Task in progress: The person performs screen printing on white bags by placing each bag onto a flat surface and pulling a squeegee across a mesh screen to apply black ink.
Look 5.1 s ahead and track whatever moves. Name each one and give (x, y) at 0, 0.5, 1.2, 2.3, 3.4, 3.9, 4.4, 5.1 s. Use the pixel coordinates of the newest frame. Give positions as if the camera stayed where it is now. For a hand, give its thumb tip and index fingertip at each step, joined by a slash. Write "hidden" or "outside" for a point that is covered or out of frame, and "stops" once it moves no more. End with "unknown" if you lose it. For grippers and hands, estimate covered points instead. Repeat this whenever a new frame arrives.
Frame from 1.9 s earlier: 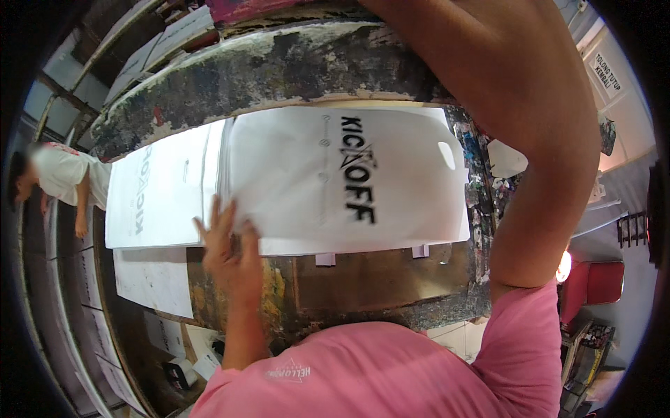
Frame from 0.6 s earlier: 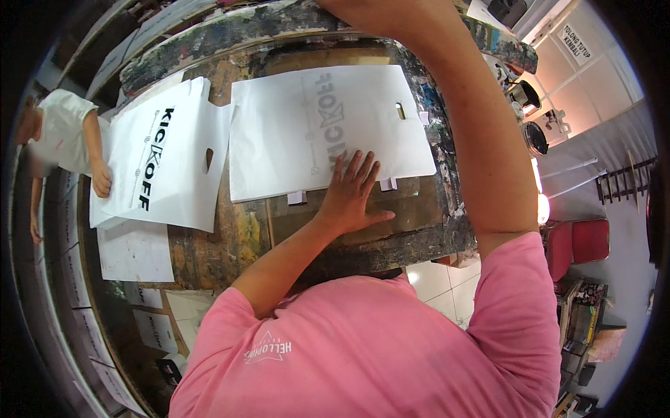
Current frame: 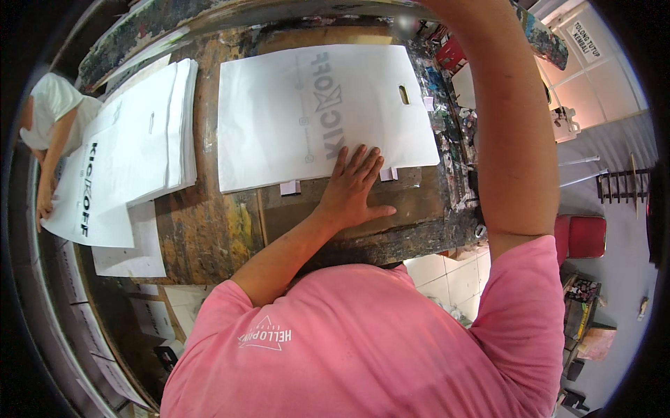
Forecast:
screen printing frame: (251, 13) (309, 86) (325, 115) (311, 86) outside outside (323, 106) (325, 116)
wooden squeegee: hidden (310, 92) (321, 81) (327, 148) outside outside (341, 190) (315, 36)
white KICKOFF bag: (325, 113) (325, 113) hidden hidden (271, 109) (143, 154) (108, 180) (108, 180)
left hand: (393, 212)/(378, 157) (133, 250)/(193, 163) (205, 246)/(252, 229) (164, 261)/(208, 206) (157, 164)/(141, 151) (98, 209)/(87, 199) (195, 228)/(245, 215) (195, 250)/(236, 229)
right hand: outside (323, 105)/(346, 78) (307, 93)/(311, 78) (323, 163)/(337, 132) unknown

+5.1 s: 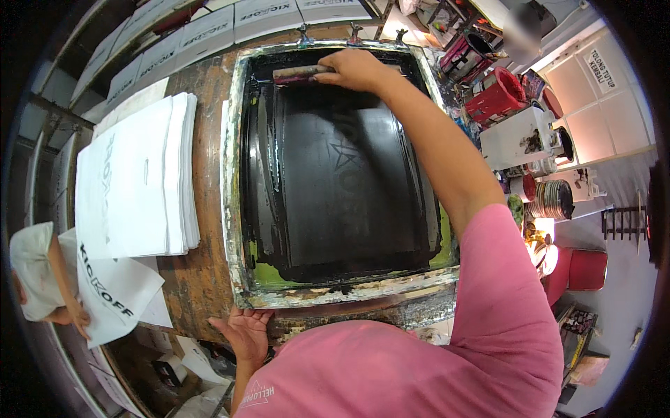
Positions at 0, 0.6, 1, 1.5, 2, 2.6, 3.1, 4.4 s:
screen printing frame: (340, 172) (353, 176) (359, 233) (208, 66) (196, 67) (252, 159) (344, 173) (349, 197)
wooden squeegee: (333, 74) (368, 238) (391, 192) (353, 65) outside (358, 92) (353, 269) (362, 286)
white KICKOFF bag: (340, 207) (340, 207) (340, 207) (340, 207) (258, 202) (118, 217) (123, 209) (123, 209)
left hand: (205, 317)/(245, 291) (199, 316)/(240, 287) (185, 339)/(191, 233) (297, 253)/(255, 222) (135, 249)/(128, 229) (100, 252)/(91, 231) (218, 294)/(263, 281) (184, 333)/(232, 290)
right hand: (315, 80)/(324, 69) (346, 242)/(362, 218) (384, 217)/(434, 167) unknown

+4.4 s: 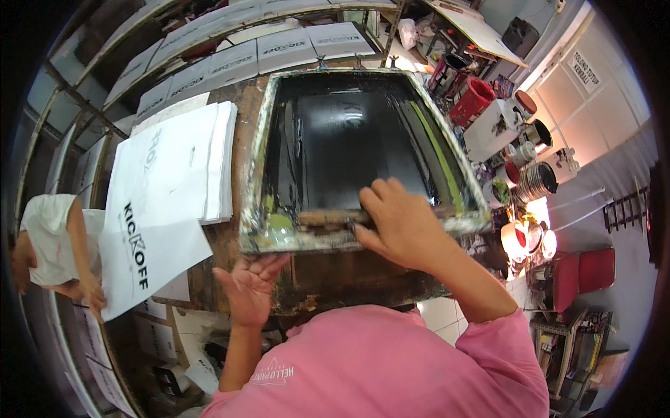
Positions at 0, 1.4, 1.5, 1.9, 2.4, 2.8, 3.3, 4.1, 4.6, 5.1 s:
screen printing frame: (354, 152) (278, 68) (278, 74) (329, 147) (348, 163) (350, 162) (353, 159) (312, 76) (297, 41) (288, 76)
wooden squeegee: (366, 219) (333, 18) (339, 23) (359, 193) (354, 190) (342, 94) (358, 166) (329, 34) (318, 7) (337, 34)
white KICKOFF bag: hidden (228, 200) (207, 198) (173, 185) stops
white KICKOFF bag: hidden (339, 158) (339, 158) (339, 158) (339, 158) (339, 158) (339, 158) (339, 158) (326, 145) (179, 193)
left hand: (206, 270)/(257, 243) (134, 230)/(125, 214) (120, 232)/(111, 218) (196, 254)/(253, 225) (233, 261)/(277, 260) (228, 267)/(269, 259) (226, 261)/(264, 250) (319, 241)/(282, 210) (230, 196)/(217, 173) (118, 223)/(109, 214)
right hand: (358, 224)/(372, 200) (358, 13)/(374, 9) (361, 19)/(378, 13) (360, 202)/(367, 172) (344, 204)/(343, 184) (326, 98)/(332, 92) (339, 174)/(351, 158) (349, 25)/(385, 38) (346, 2)/(371, 6) (359, 35)/(375, 14)

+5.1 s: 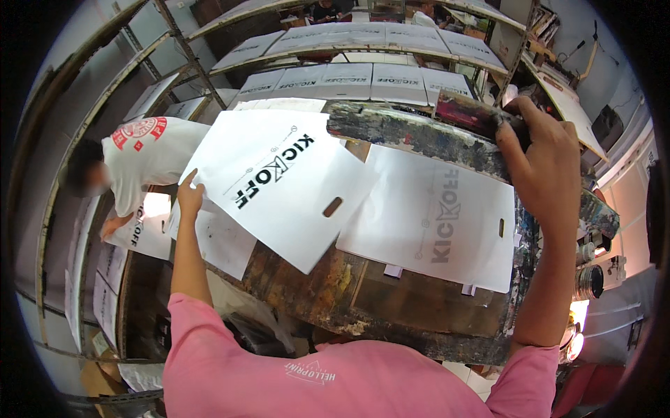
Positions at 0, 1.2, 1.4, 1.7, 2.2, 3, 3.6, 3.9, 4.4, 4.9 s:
screen printing frame: (440, 136) (440, 217) (442, 217) (446, 215) (463, 197) (457, 103) (439, 136) (444, 140) (445, 215) (437, 219)
wooden squeegee: (487, 117) (450, 154) (450, 148) (447, 213) (478, 178) (486, 140) (490, 114) (488, 120) (434, 288) (451, 174)
white KICKOFF bag: (434, 217) (434, 217) (434, 217) (434, 217) (434, 217) (445, 213) (327, 204) (291, 199) (289, 205) (289, 205)
left hand: (204, 182)/(198, 171) (315, 269)/(348, 279) (312, 270)/(341, 274) (314, 267)/(343, 265) (362, 269)/(375, 214) (407, 225)/(399, 198) (236, 192)/(234, 175) (211, 167)/(198, 151) (320, 260)/(351, 267) (313, 268)/(347, 275)
right hand: (505, 128)/(517, 109) (436, 153)/(444, 150) (436, 146)/(443, 142) (432, 213)/(445, 204) (484, 186)/(501, 182) (506, 79)/(522, 97) (506, 120)/(518, 118) (503, 129)/(517, 114) (425, 297)/(433, 278) (438, 179)/(445, 169)

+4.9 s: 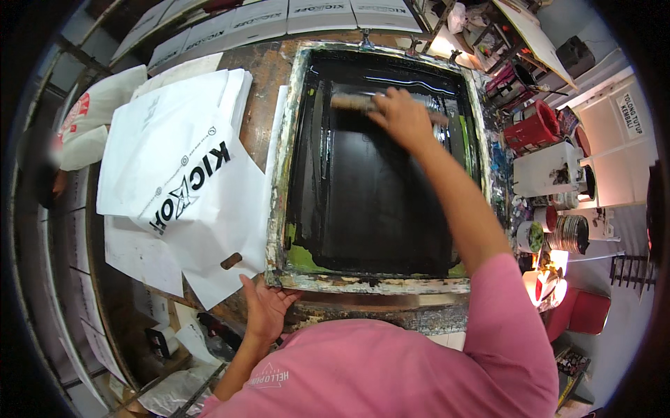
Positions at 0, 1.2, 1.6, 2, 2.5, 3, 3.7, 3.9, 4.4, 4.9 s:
screen printing frame: (377, 172) (384, 192) (354, 153) (372, 34) (342, 88) (352, 163) (377, 173) (378, 172) (381, 175) (405, 209)
wooden squeegee: (387, 109) (445, 140) (453, 61) (460, 28) outside (454, 106) (385, 191) (387, 107) (391, 97) (410, 265)
white KICKOFF bag: (372, 251) (372, 251) (372, 251) (400, 185) (238, 174) (173, 169) stops
left hand: (240, 276)/(283, 266) (216, 338)/(241, 215) (327, 261)/(288, 223) (321, 192)/(299, 162) (135, 211)/(120, 182) (184, 281)/(192, 184) (246, 274)/(287, 271) (242, 275)/(286, 271) (234, 279)/(280, 271) (171, 302)/(243, 261)
right hand: (370, 118)/(378, 104) (465, 176)/(501, 132) (548, 70)/(553, 112) unknown

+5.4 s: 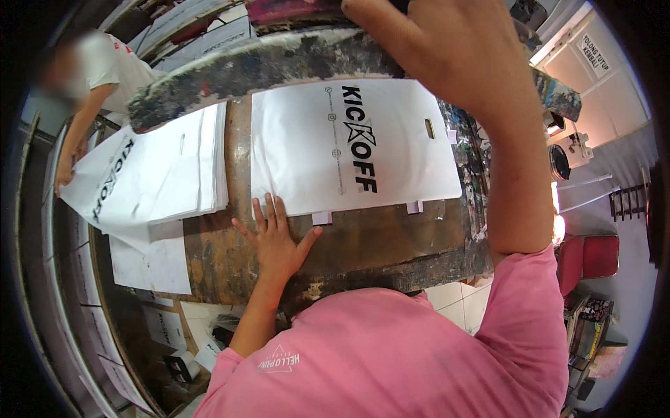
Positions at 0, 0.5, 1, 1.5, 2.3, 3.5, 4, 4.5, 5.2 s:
screen printing frame: (314, 57) (300, 2) (312, 25) (356, 134) (351, 141) (325, 102) (272, 23) (260, 43) (341, 136)
wooden squeegee: (330, 10) (347, 62) (360, 105) (369, 139) (348, 82) (347, 58) (336, 18) outside (373, 198)
white KICKOFF bag: (354, 146) (348, 132) (201, 171) (167, 167) (167, 167) (167, 167) (167, 167) (167, 167) hidden
white KICKOFF bag: hidden hidden (362, 145) (362, 145) (362, 145) (362, 145) (347, 126) (252, 173) (168, 166)
left hand: (316, 228)/(280, 197) (253, 180)/(241, 162) (122, 208)/(113, 188) (168, 282)/(226, 200) (236, 255)/(281, 254) (311, 225)/(271, 179) (313, 191)/(280, 162) (152, 206)/(135, 187) (205, 253)/(266, 224)
right hand: outside/(407, 14) outside outside/(397, 1) (360, 150)/(381, 85) (332, 90)/(338, 79) (358, 65)/(376, 35) outside outside (364, 213)/(371, 192)

